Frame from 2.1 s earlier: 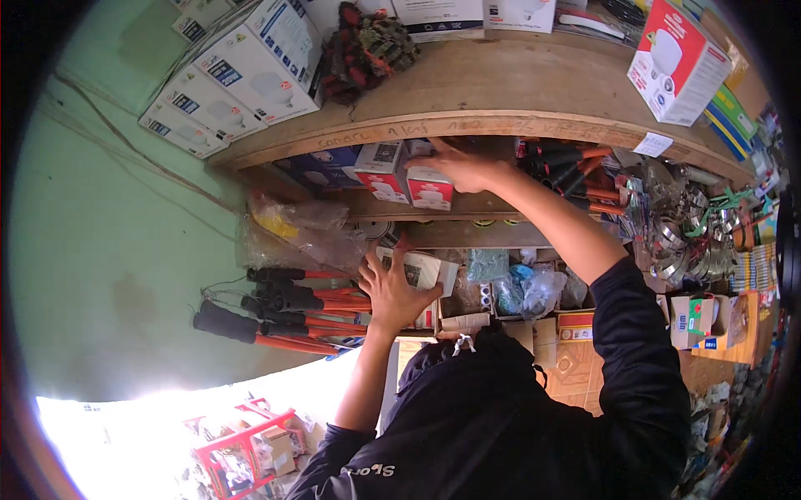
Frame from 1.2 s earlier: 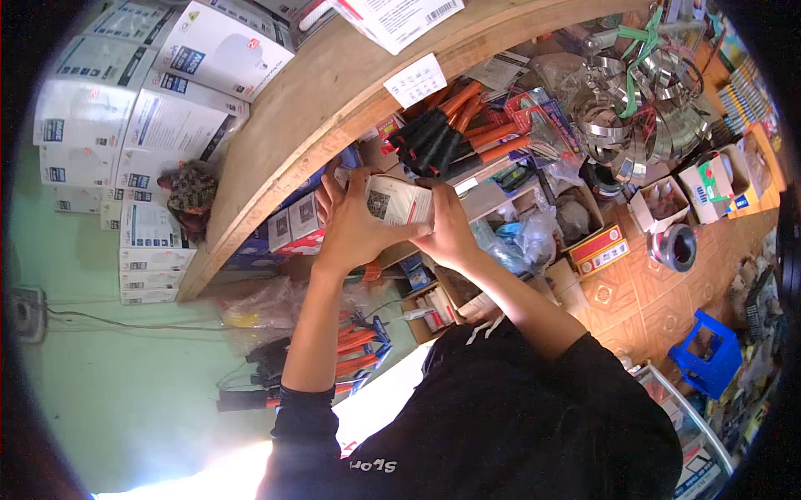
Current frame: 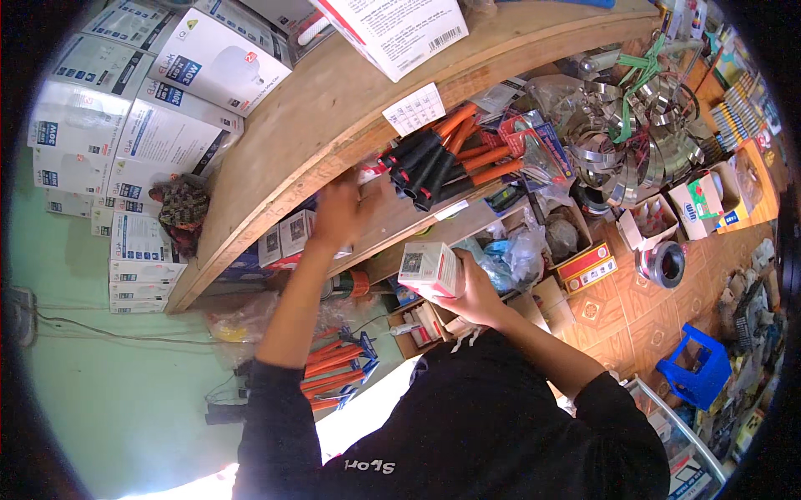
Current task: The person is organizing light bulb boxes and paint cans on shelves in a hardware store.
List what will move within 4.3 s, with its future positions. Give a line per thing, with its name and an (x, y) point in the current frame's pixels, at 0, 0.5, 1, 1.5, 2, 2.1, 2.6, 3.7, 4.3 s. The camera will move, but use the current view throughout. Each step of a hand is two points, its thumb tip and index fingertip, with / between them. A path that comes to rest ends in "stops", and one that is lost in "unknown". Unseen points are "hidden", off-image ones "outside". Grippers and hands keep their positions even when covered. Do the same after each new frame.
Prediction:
small red and white light bulb box: (429, 270) (366, 192) (371, 189) (363, 184) stops
large red and white light bulb box: (398, 27) (398, 27) (398, 27) outside (408, 157) (400, 137) (367, 162) (345, 213) (339, 225)
left hand: (387, 200)/(375, 166) (368, 215)/(347, 169) (374, 207)/(357, 168) (406, 292)/(374, 273) (420, 360)/(395, 355) (418, 359)/(397, 355) (418, 379)/(403, 379) (366, 246)/(340, 239) (348, 255)/(278, 254)
right hand: (436, 296)/(451, 251) (433, 269)/(429, 233) (363, 33)/outside (520, 23)/outside (403, 162)/(404, 124) (387, 122)/(385, 112) (355, 165)/(351, 136) (361, 232)/(357, 192) (367, 236)/(363, 209)

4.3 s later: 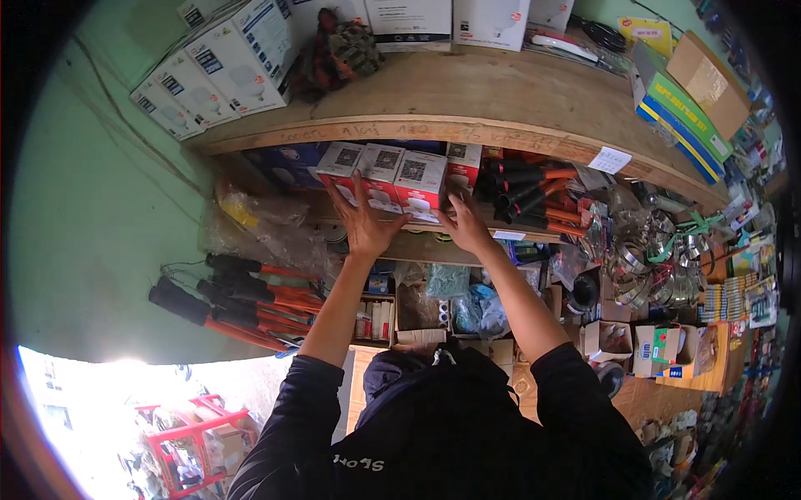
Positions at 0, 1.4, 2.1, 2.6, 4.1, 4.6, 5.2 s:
dark red patterned rag: (334, 57) (334, 57) (334, 57) (349, 46) (488, 416) (473, 412) (429, 308)
left hand: (409, 215)/(353, 170) (384, 197)/(328, 177) (397, 224)/(350, 201) (357, 332)/(342, 311) (354, 446)/(358, 448) (360, 431)/(358, 433) (407, 347)/(402, 335)
right hand: (434, 211)/(445, 187) (440, 203)/(449, 187) (362, 72)/(364, 44) (362, 34)/outside (493, 397)/(477, 407) (484, 389)/(454, 396) (428, 304)/(427, 298)

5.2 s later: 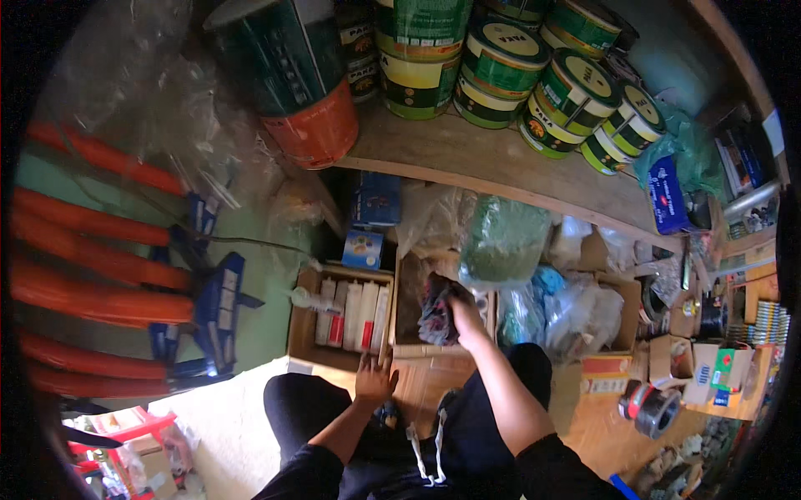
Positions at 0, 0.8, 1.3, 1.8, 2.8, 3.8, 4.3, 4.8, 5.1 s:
dark red patterned rag: (438, 309) (410, 295) (415, 281) (405, 283) (468, 307) (450, 294) (422, 281) (457, 294) (445, 282)
tall green paint can with white lid: (278, 52) (278, 52) (258, 34) (222, 47) (406, 289) (395, 278) (356, 288) (414, 261) (403, 267)
left hand: (391, 377)/(381, 354) (370, 363)/(362, 343) (296, 55)/(176, 42) (337, 70)/(190, 40) (417, 298)/(429, 279) (376, 272)/(391, 265) (368, 271)/(384, 258) (382, 258)/(383, 238) (378, 254)/(394, 251)
right hand: (437, 301)/(432, 289) (417, 280)/(412, 268) (421, 270)/(420, 255) (415, 274)/(419, 256) (445, 323)/(472, 277) (458, 261)/(432, 257) (416, 292)/(430, 247) (463, 259)/(436, 256) (430, 276)/(436, 261)

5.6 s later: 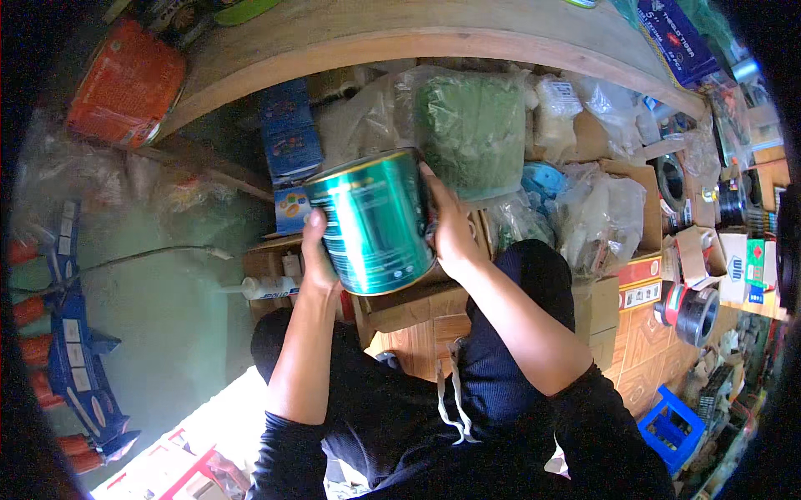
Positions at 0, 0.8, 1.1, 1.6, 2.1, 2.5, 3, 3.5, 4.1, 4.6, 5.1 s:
dark red patterned rag: (429, 210) (436, 170) (385, 169) (388, 246) (369, 246) (465, 139) (423, 177) (424, 281) (349, 255) (446, 281) (466, 251)
tall green paint can with white lid: (372, 222) (392, 203) (365, 213) (353, 189) (332, 182) (375, 203) (427, 237) (381, 229) (395, 193) (414, 240) (441, 262)
left hand: (314, 205)/(355, 182) (345, 179)/(369, 184) (318, 188)/(363, 177) (338, 198)/(314, 171) (348, 187)/(289, 162) (414, 242)/(327, 158) (444, 275)/(391, 187) (417, 267)/(352, 184) (434, 279)/(372, 190) (431, 287)/(380, 198) (449, 303)/(414, 217)
right hand: (432, 167)/(411, 177) (420, 167)/(419, 172) (382, 193)/(378, 157) (414, 208)/(388, 202) (385, 220)/(362, 216) (445, 134)/(459, 115) (421, 202)/(420, 168) (421, 242)/(427, 219) (375, 244)/(384, 224) (433, 269)/(445, 241) (434, 319)/(453, 195)

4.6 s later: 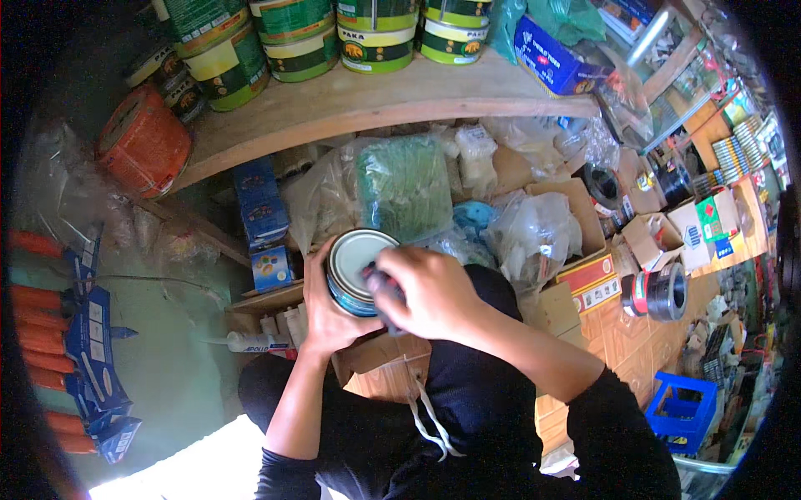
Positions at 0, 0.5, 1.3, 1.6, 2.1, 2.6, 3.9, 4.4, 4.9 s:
dark red patterned rag: (386, 292) (399, 271) hidden hidden (494, 224) (398, 58) (377, 67) (379, 60) (428, 253)
tall green paint can with white lid: (360, 272) (384, 286) (473, 201) (490, 204) (477, 227) (468, 230) stops
short green and yellow PAKA paint can: (377, 10) (377, 10) (377, 10) (377, 10) (377, 10) outside outside outside (373, 175)
left hand: (381, 309)/(329, 242) (399, 322)/(355, 251) (377, 291)/(323, 248) (379, 293)/(340, 248) (387, 289)/(356, 249) (376, 280)/(347, 246) (379, 279)/(360, 250) (377, 277)/(362, 251) (300, 259)/(327, 215)
right hand: (373, 285)/(379, 263) (387, 332)/(381, 231) (478, 228)/(500, 162) (493, 225)/(510, 169) (479, 219)/(500, 187) (356, 9)/outside (366, 25)/(429, 13) outside/(433, 10) (385, 214)/(423, 174)

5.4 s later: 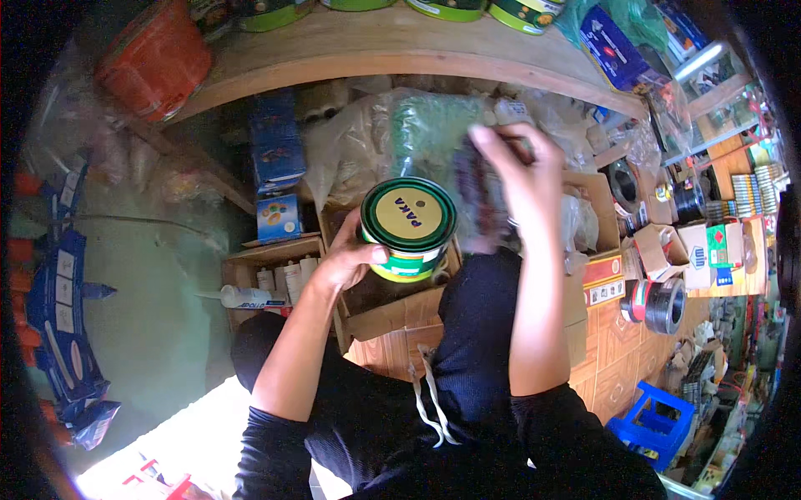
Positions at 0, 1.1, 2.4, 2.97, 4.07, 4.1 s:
dark red patterned rag: (478, 194) (412, 241) (373, 207) (390, 221) (428, 223) (445, 220)
short green and yellow PAKA paint can: (408, 229) (359, 233) (349, 236) (347, 226) (395, 187) (406, 186)
left hand: (388, 256)/(390, 198) (390, 267)/(363, 198) (351, 217)/(341, 202) (308, 208)/(336, 190) (420, 207)/(390, 147) (431, 212)/(396, 145)
right hand: (456, 152)/(466, 147) (385, 215)/(390, 205) (371, 214)/(369, 196) (395, 188)/(386, 183) (449, 181)/(425, 170) (457, 182)/(436, 170)

